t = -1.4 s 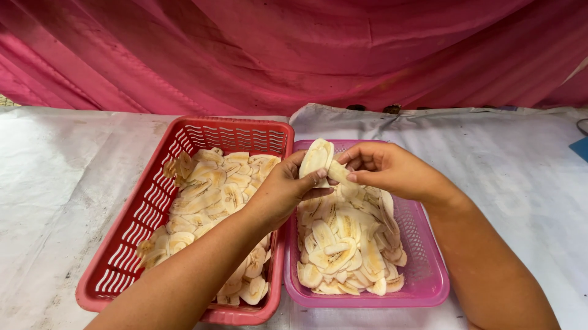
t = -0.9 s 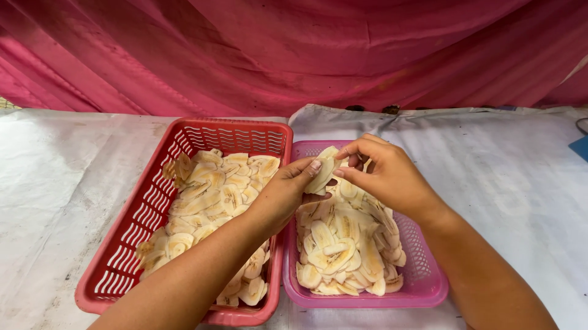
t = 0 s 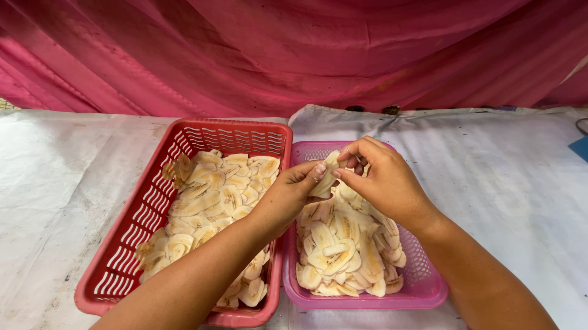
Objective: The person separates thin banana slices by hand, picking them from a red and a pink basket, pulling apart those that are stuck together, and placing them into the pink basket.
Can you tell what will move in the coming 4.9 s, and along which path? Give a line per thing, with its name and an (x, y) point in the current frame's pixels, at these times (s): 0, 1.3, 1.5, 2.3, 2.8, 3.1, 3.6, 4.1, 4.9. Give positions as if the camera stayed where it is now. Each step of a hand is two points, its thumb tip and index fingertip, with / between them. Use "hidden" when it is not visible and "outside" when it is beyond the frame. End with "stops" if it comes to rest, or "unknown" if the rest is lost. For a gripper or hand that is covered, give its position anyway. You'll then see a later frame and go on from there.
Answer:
stack of long banana slices: (326, 175) (304, 155) (317, 168) (333, 178) (333, 168) hidden hidden hidden hidden
left hand: (322, 167)/(337, 169) (293, 147)/(311, 147) (312, 158)/(327, 165) (328, 179)/(330, 168) (309, 164)/(310, 150) (312, 168)/(316, 160) (283, 139)/(288, 137) (222, 175)/(226, 165) (222, 166)/(209, 161)
right hand: (336, 173)/(343, 162) (364, 213)/(358, 210) (355, 173)/(349, 166) (344, 183)/(332, 165) (368, 169)/(360, 162) (382, 172)/(379, 166) (362, 172)/(358, 165) (343, 178)/(337, 162) (340, 186)/(336, 169)

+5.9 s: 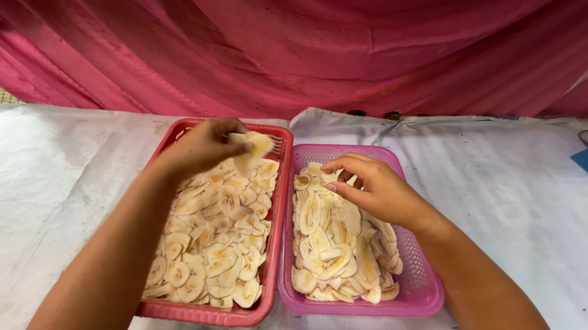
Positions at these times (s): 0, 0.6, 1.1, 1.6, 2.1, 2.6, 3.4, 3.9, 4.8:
stack of yellow-centred banana slices: (252, 150) (317, 169) (317, 171) (279, 144) (277, 143) (280, 144) (274, 142) (282, 146) (316, 186)
left hand: (250, 148)/(250, 143) (307, 161)/(309, 158) (311, 165)/(312, 163) (264, 136)/(269, 134) (262, 135)/(266, 131) (264, 136)/(269, 132) (260, 132)/(264, 130) (267, 136)/(271, 134) (307, 165)/(310, 169)
right hand: (332, 188)/(324, 171) (323, 187)/(332, 166) (324, 191)/(333, 180) (329, 185)/(333, 178) (340, 201)/(325, 184) (318, 208)/(318, 196) (307, 179)/(310, 175) (334, 171)/(330, 167) (331, 178)/(331, 173)

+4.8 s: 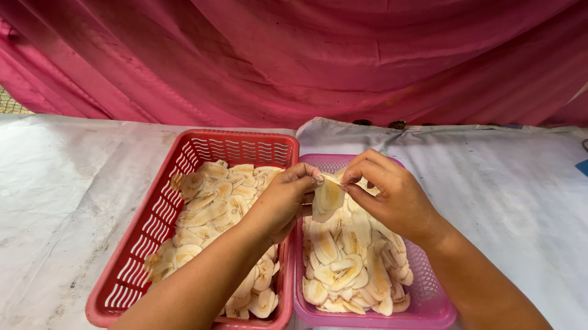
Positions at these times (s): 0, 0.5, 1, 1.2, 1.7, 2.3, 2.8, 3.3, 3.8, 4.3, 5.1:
stack of yellow-centred banana slices: (328, 196) (304, 166) (337, 197) (338, 199) (308, 185) (325, 186) (345, 206) hidden hidden hidden hidden
clump of small round banana slices: hidden hidden hidden hidden hidden hidden hidden hidden hidden (224, 169) (335, 204)
long oval banana slice: hidden hidden hidden hidden (363, 239) (345, 284) stops
left hand: (319, 175)/(321, 179) (288, 150)/(297, 152) (325, 207)/(337, 181) (324, 211)/(334, 182) (298, 184)/(302, 157) (310, 179)/(317, 149) (304, 169)/(312, 135) (195, 177)/(196, 171) (195, 184)/(193, 176) (225, 184)/(225, 164) (325, 207)/(339, 184)
right hand: (344, 189)/(344, 184) (359, 212)/(355, 206) (347, 190)/(342, 178) (351, 190)/(347, 186) (378, 233)/(368, 229) (342, 199)/(335, 180) (353, 215)/(341, 196) (361, 252)/(343, 239) (358, 251)/(338, 223) (346, 236)/(332, 215) (347, 188)/(343, 184)

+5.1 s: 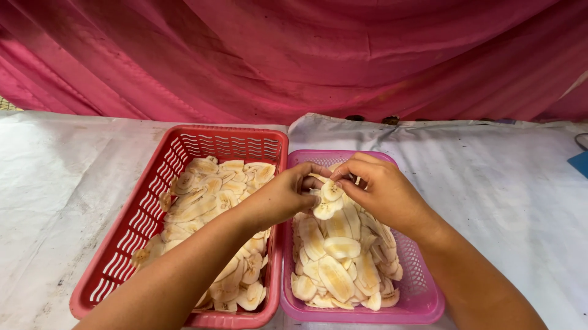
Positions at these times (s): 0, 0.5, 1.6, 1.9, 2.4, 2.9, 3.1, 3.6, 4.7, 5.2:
clump of small round banana slices: (327, 198) (312, 184) (321, 180) (320, 177) (330, 186) (322, 189) (318, 182) (323, 192) hidden hidden
round banana slice: hidden hidden hidden hidden hidden (343, 174) (363, 207) hidden (358, 230) (358, 230)
left hand: (318, 201)/(332, 178) (299, 183)/(308, 161) (312, 192)/(312, 159) (311, 189)/(312, 159) (320, 193)/(318, 163) (314, 187)/(312, 163) (305, 180)/(305, 160) (311, 186)/(314, 165) (280, 187)/(308, 168) (275, 208)/(283, 203)
right hand: (339, 182)/(335, 178) (363, 180)/(357, 173) (343, 172)/(335, 167) (355, 157)/(351, 154) (345, 176)/(336, 170) (355, 180)/(347, 169) (365, 198)/(360, 190) (335, 192)/(334, 185) (351, 201)/(344, 191) (351, 205)/(343, 193)

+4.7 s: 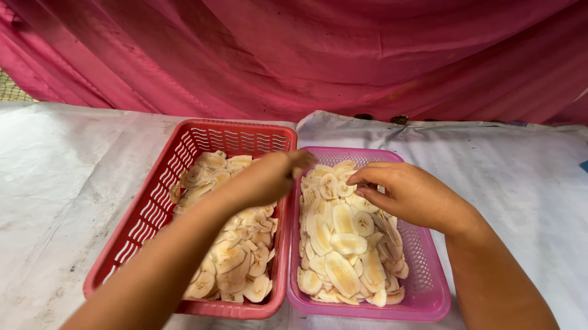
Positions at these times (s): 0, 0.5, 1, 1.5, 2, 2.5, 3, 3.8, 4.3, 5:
handful of mixed banana slices: hidden hidden hidden hidden (269, 223) (299, 179) (303, 176) (322, 198) (319, 195) (318, 210)
left hand: (287, 179)/(316, 161) (282, 200)/(291, 195) (256, 234)/(241, 220) (271, 234)/(255, 210) (266, 236)/(273, 220) (309, 171)/(311, 167) (315, 167)/(318, 167) (337, 195)/(343, 194) (335, 189)/(336, 190) (335, 201)/(344, 196)
right hand: (359, 194)/(352, 184) (358, 198)/(350, 186) (359, 202)/(349, 188) (359, 203)/(349, 189) (358, 203)/(347, 188) (333, 205)/(323, 184) (370, 164)/(359, 160) (342, 207)/(342, 200) (404, 230)/(392, 223) (337, 218)/(330, 210)

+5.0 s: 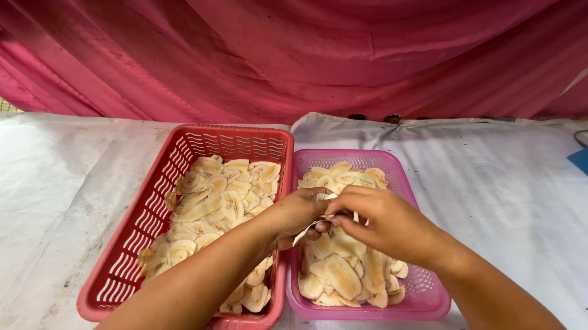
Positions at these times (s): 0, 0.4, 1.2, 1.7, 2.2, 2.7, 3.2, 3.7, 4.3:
handful of mixed banana slices: (317, 215) (324, 199) (321, 192) (323, 192) (328, 196) (337, 199) (317, 211) (321, 224) (340, 192)
left hand: (333, 205)/(341, 200) (336, 185)/(342, 187) (330, 198)/(336, 186) (334, 193)/(336, 185) (340, 198)/(334, 199) (343, 204)/(340, 204) (323, 187)/(335, 199) (330, 189)/(344, 191) (342, 191)/(348, 189)
right hand: (337, 223)/(329, 216) (350, 200)/(343, 194) (390, 213)/(391, 210) (373, 197)/(365, 192) (375, 220)/(375, 212) (359, 196)/(354, 193) (358, 188)/(356, 178) (335, 227)/(337, 218) (363, 190)/(363, 187)

